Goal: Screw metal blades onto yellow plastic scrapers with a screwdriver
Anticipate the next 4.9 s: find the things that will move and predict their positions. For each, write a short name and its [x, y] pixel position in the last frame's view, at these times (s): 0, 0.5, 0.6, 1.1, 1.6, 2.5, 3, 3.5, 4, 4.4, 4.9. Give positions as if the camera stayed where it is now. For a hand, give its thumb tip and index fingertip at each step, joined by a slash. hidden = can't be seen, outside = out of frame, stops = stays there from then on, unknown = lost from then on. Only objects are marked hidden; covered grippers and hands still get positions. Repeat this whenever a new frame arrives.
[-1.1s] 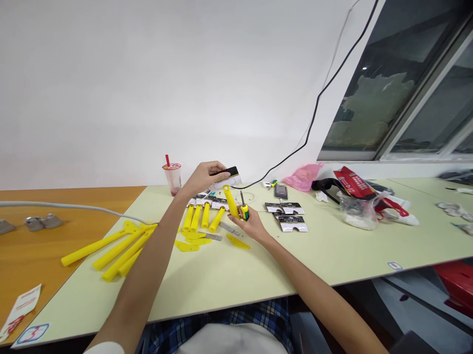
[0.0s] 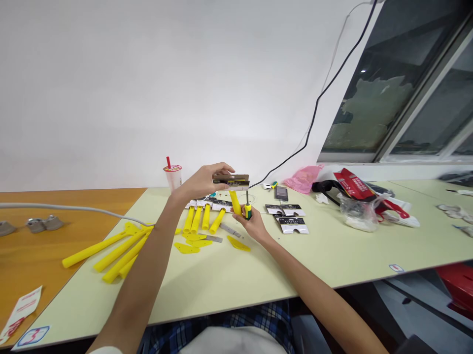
yellow and green screwdriver: [248, 207] [249, 208] [249, 208] [247, 209] [252, 206] [249, 207] [237, 216] [238, 213] [237, 215] [235, 217] [235, 218]
yellow plastic scraper: [235, 200] [237, 200] [237, 200] [231, 200] [234, 200] [234, 200] [227, 215] [225, 220] [223, 218] [220, 216] [217, 214]
black and white card sleeve: [231, 181] [234, 181] [233, 181] [226, 179] [224, 183] [222, 181] [227, 201] [230, 203] [227, 203] stops
left hand: [229, 186]/[234, 175] [230, 191]/[238, 177] [230, 187]/[237, 177] [225, 174]/[227, 175] [221, 181]/[224, 180] [219, 178]/[222, 181] [226, 196]/[225, 195] [231, 209]/[227, 201] unknown
right hand: [232, 213]/[245, 215] [233, 212]/[246, 214] [233, 212]/[246, 214] [230, 216]/[244, 216] [233, 212]/[244, 212] [232, 213]/[246, 213] [223, 233]/[232, 223] [225, 225]/[231, 222] [230, 226]/[235, 222] [230, 227]/[235, 224] [231, 222]/[236, 226]

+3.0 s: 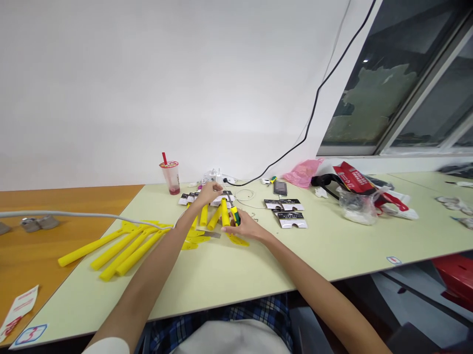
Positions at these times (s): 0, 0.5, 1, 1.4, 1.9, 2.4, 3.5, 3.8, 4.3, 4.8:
yellow plastic scraper: [225, 211] [223, 216] [220, 214] [217, 212] [214, 210] stops
yellow plastic scraper: [140, 252] [140, 252] [140, 252] [140, 252] [140, 252] [153, 246] [255, 229] [231, 208] [213, 223] [207, 233]
left hand: [224, 192]/[223, 191] [230, 205]/[226, 197] unknown
right hand: [221, 230]/[230, 219] [223, 221]/[229, 218] [228, 222]/[233, 218] [229, 222]/[234, 220] [229, 218]/[234, 221] [229, 219]/[233, 222] [231, 215]/[237, 218] [225, 224]/[232, 221] [231, 223]/[233, 222] [230, 225]/[234, 222]

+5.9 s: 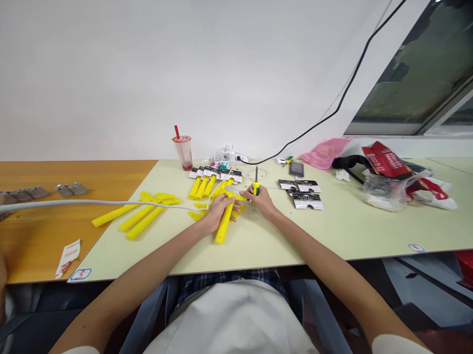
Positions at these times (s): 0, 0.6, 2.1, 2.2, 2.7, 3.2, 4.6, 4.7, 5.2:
yellow and green screwdriver: [256, 185] [254, 186] [265, 181] [265, 181] [252, 186] hidden [301, 172] [300, 173] [307, 169]
yellow plastic scraper: [226, 217] [222, 220] [220, 217] [221, 221] [224, 226] [229, 225] [252, 136] [251, 134] [247, 134]
metal blade: [236, 192] [234, 193] [227, 191] [232, 195] hidden hidden [250, 112] [251, 116] [246, 118]
yellow plastic clamp plate: [249, 215] [249, 215] [245, 186] [244, 187] [237, 199] [237, 199] [248, 136] [250, 138] [246, 140]
left hand: [239, 197]/[235, 197] [234, 188]/[231, 196] [230, 188]/[227, 195] [236, 193]/[231, 199] [241, 199]/[238, 204] [244, 203]/[238, 205] [252, 128]/[254, 137] [252, 130]/[255, 137] [249, 132]/[252, 141]
right hand: [238, 191]/[252, 195] [241, 186]/[245, 196] [246, 183]/[260, 190] [245, 184]/[260, 189] [235, 194]/[250, 197] unknown

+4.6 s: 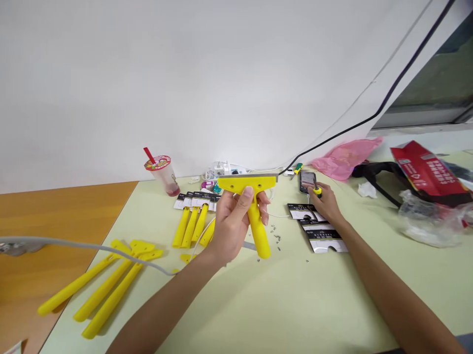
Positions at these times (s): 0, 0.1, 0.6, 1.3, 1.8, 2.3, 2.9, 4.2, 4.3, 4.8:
yellow and green screwdriver: [316, 191] [315, 191] [325, 188] [318, 194] [285, 221] [282, 224] [295, 219] [264, 241] [263, 242] [258, 226]
yellow plastic scraper: [255, 216] [253, 212] [246, 206] [246, 270] [232, 278] [235, 274] [234, 279] [235, 282] [235, 282] [235, 287]
metal blade: [248, 176] [251, 177] [244, 174] [247, 229] [234, 236] [236, 233] [235, 238] [235, 240] [235, 241] [241, 244]
yellow plastic clamp plate: [247, 184] [249, 184] [243, 181] [245, 235] [233, 241] [234, 238] [232, 244] [233, 245] [233, 246] [239, 249]
left hand: [254, 186]/[258, 192] [253, 185]/[259, 191] [248, 183]/[253, 191] [252, 233]/[249, 238] [237, 241]/[238, 247] [240, 240]/[237, 246] [239, 246]/[237, 249] [241, 248]/[237, 249] [241, 249]/[237, 250] [247, 254]/[243, 253]
right hand: [309, 188]/[303, 187] [307, 188]/[302, 188] [315, 185]/[309, 184] [307, 192]/[301, 196] [272, 233]/[277, 229] [271, 227]/[274, 230] [273, 225]/[291, 230] [260, 263]/[263, 260] [260, 260]/[265, 259] [242, 245]/[251, 242]

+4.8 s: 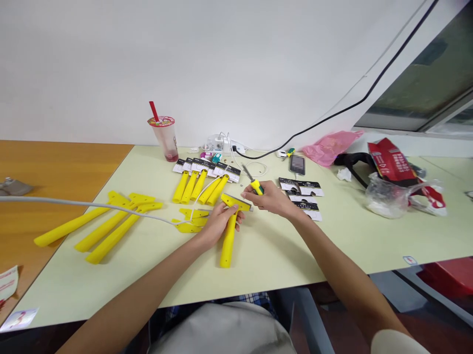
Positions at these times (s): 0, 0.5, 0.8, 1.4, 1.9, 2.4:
yellow and green screwdriver: [254, 183] [232, 185] [243, 178] [297, 206] [292, 200] [246, 187]
right hand: [239, 197]/[247, 198] [226, 201]/[232, 201] [229, 193]/[241, 194] [292, 223]/[293, 220] [284, 213]/[288, 213] [239, 206]/[244, 204]

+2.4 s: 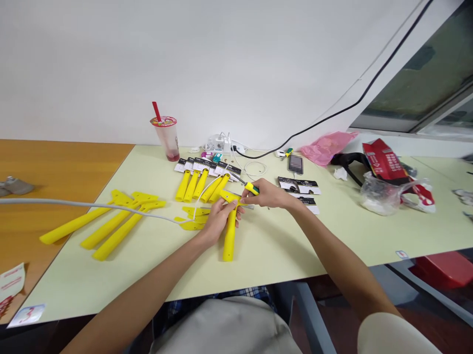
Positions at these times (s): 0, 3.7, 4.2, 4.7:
yellow and green screwdriver: [248, 185] [270, 191] stops
yellow plastic scraper: [231, 227] [232, 212] [230, 210] [220, 225]
metal blade: [234, 194] [253, 194] [253, 192] hidden
yellow plastic clamp plate: [231, 198] [249, 197] [249, 194] [245, 188]
right hand: [240, 203]/[245, 201] [254, 205]/[259, 204] [254, 202]/[258, 203] [256, 203]/[262, 205]

